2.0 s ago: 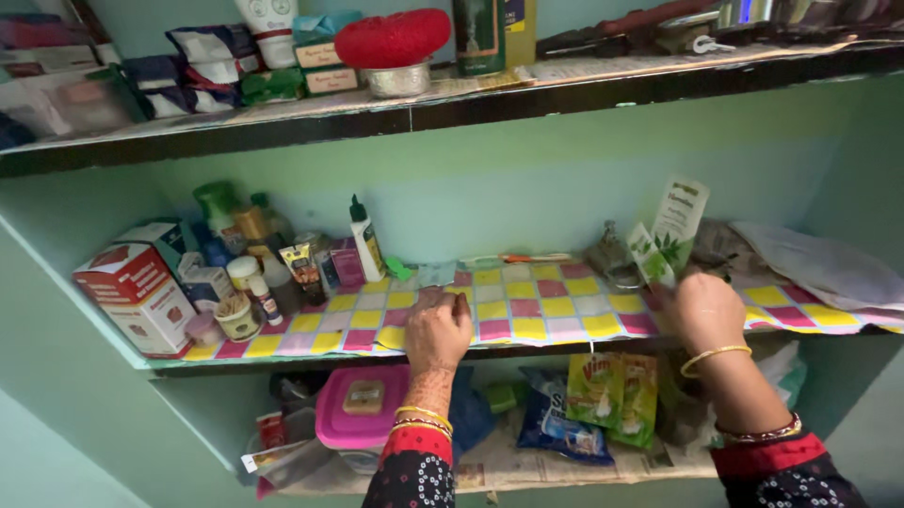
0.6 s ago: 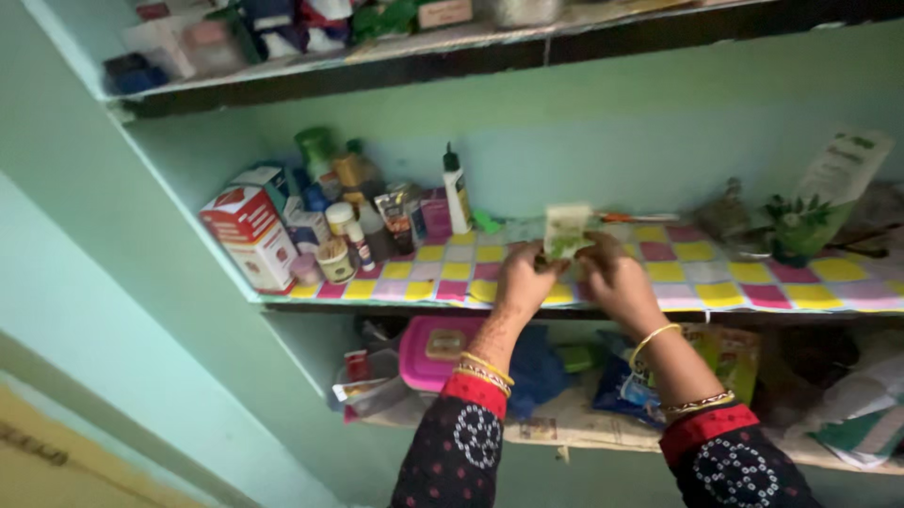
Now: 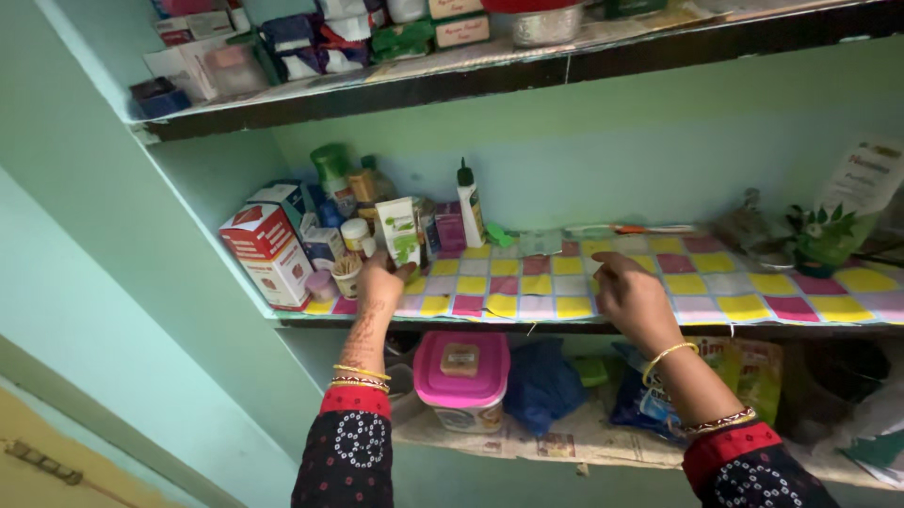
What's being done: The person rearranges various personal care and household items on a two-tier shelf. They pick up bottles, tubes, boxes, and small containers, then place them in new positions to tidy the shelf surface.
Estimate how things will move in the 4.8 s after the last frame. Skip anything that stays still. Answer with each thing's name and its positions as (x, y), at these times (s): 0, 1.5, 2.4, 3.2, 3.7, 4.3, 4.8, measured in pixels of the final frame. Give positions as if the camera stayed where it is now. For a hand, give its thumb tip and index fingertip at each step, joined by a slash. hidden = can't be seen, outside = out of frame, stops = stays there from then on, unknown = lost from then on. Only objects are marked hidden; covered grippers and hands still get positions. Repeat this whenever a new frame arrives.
small white and green tube: (401, 233) (446, 215) stops
Himalaya face wash tube: (852, 205) (852, 205) (852, 205) (852, 205) (811, 194) (599, 243) (581, 239)
left hand: (412, 266)/(400, 258) (461, 246)/(441, 252) (465, 256)/(448, 263) (539, 266)/(529, 264) (541, 269)/(533, 272) (541, 270)/(533, 275) (572, 283)/(560, 260)
right hand: (602, 280)/(599, 256) (599, 279)/(597, 263) (601, 282)/(598, 266) (839, 238)/(884, 235) (816, 231)/(820, 229) (614, 267)/(614, 262) (594, 290)/(602, 273)

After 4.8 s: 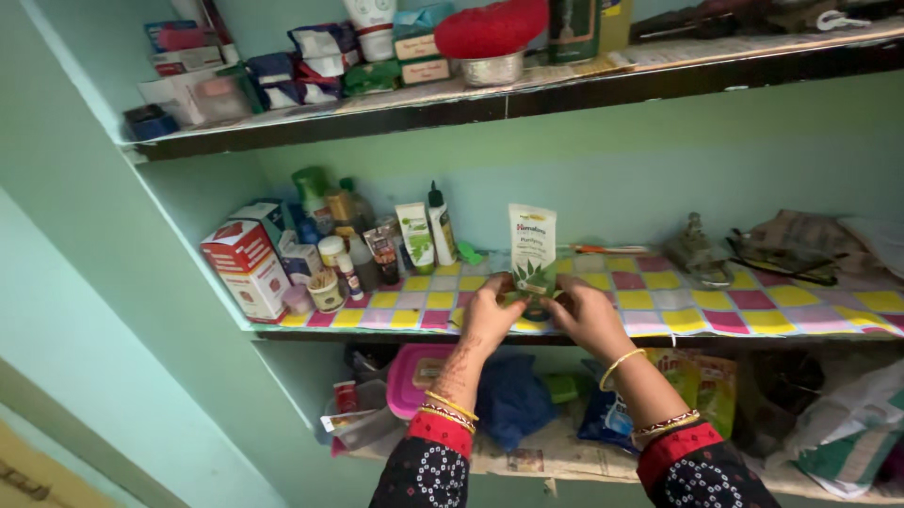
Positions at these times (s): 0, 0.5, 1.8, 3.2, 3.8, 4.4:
Himalaya face wash tube: (533, 257) (524, 261) (518, 259) (473, 221) (460, 224) (464, 216)
small green plastic piece: (469, 253) (469, 253) (489, 269) (516, 253) stops
left hand: (527, 297)/(517, 277) (529, 304)/(512, 292) (489, 275)/(497, 261) (474, 252)/(466, 230) (470, 266)/(453, 268) (483, 267)/(459, 268)

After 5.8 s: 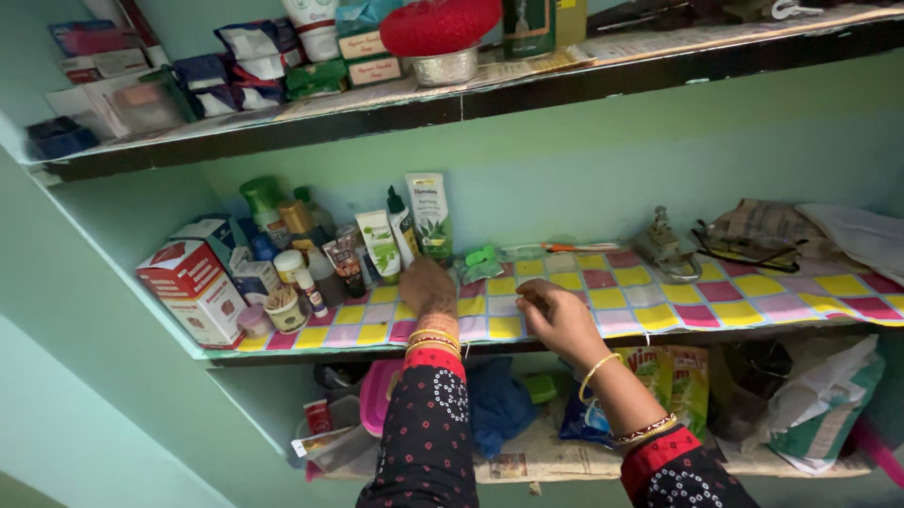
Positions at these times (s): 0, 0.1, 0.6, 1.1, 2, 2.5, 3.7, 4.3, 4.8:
metal padlock with key: (668, 247) (668, 247) (668, 247) (668, 247) (668, 247) (668, 247) (668, 247) (652, 243) (626, 242)
left hand: (433, 268)/(431, 272) (436, 265)/(430, 265) (450, 268)/(434, 267) (450, 273)/(440, 279) (465, 497)/(460, 479) outside/(359, 504) (450, 294)/(453, 286) (553, 298)/(534, 297) (539, 299)/(528, 270)
right hand: (523, 304)/(524, 292) (522, 303)/(524, 291) (522, 305)/(524, 292) (530, 300)/(525, 289) (543, 282)/(541, 275) (449, 323)/(467, 313) (503, 330)/(521, 303) (630, 241)/(659, 249) (607, 242)/(631, 241)

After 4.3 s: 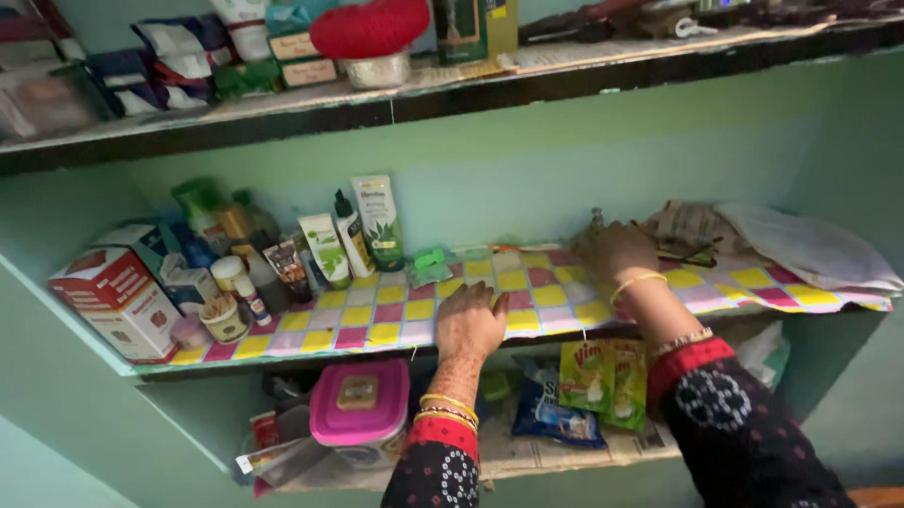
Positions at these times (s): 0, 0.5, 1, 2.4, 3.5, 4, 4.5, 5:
metal padlock with key: (597, 240) (573, 239) (505, 262) (621, 250) stops
steel tin with red knitted ring on top: (371, 40) (371, 40) (371, 40) (371, 40) (371, 40) (386, 44) (383, 38) outside
left hand: (507, 297)/(489, 296) (493, 298)/(482, 269) (496, 304)/(466, 251) (499, 307)/(488, 285) (460, 98)/(424, 29) (414, 86)/outside (406, 67)/(339, 7) (549, 23)/outside
right hand: (579, 239)/(606, 246) (557, 240)/(580, 239) (494, 259)/(519, 258) (630, 319)/(642, 287) (537, 278)/(546, 271) (541, 279)/(546, 275) (541, 280)/(546, 277) (540, 285)/(542, 284)

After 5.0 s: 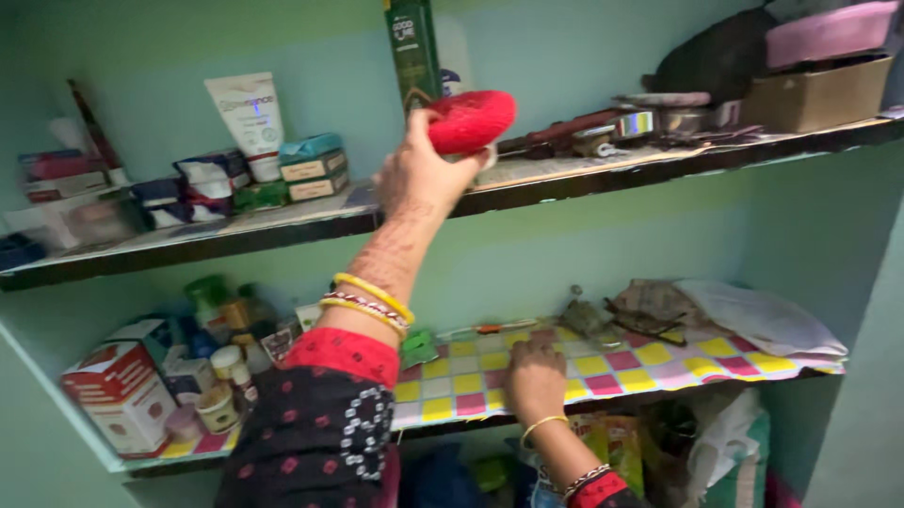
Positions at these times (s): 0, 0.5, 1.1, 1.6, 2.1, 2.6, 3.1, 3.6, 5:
steel tin with red knitted ring on top: (468, 128) (568, 131) stops
cream and green soap box: (311, 167) (311, 167) (311, 167) (311, 167) (334, 168) (356, 166) (359, 174) (366, 170) (374, 168)
light blue soap packet: (308, 148) (308, 148) (308, 148) (308, 148) (320, 148) (335, 149) (381, 182) stops
left hand: (491, 154)/(435, 116) (592, 154)/(535, 117) (588, 155)/(512, 107) (383, 148)/(331, 125) (345, 189)/(301, 136) (338, 178)/(328, 131) (338, 194)/(314, 181) (358, 194)/(337, 180) (304, 157)/(256, 119)

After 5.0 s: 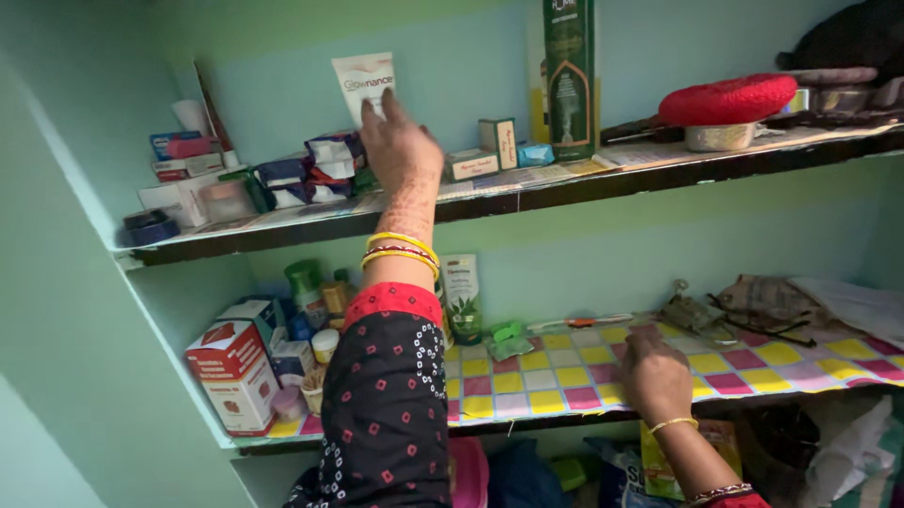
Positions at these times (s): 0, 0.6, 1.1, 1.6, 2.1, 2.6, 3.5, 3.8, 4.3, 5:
white Glowriance tube: (369, 93) (448, 130) (456, 128) (441, 98) (498, 110) (495, 110) (611, 79) (608, 87) stops
left hand: (421, 132)/(382, 92) (427, 141)/(379, 130) (452, 147)/(460, 133) (447, 136)/(452, 116) (479, 117)/(484, 107) (485, 133)/(470, 129) (472, 137)/(464, 137) (470, 132)/(462, 134) (473, 195)/(456, 161) (349, 157)/(316, 129)
right hand: (630, 347)/(630, 343) (627, 343)/(628, 335) (519, 128)/(522, 120) (527, 137)/(528, 134) (498, 138)/(535, 109) (491, 161)/(532, 89) (603, 138)/(671, 75) (563, 112)/(589, 56) (526, 133)/(519, 91) (508, 146)/(521, 109)

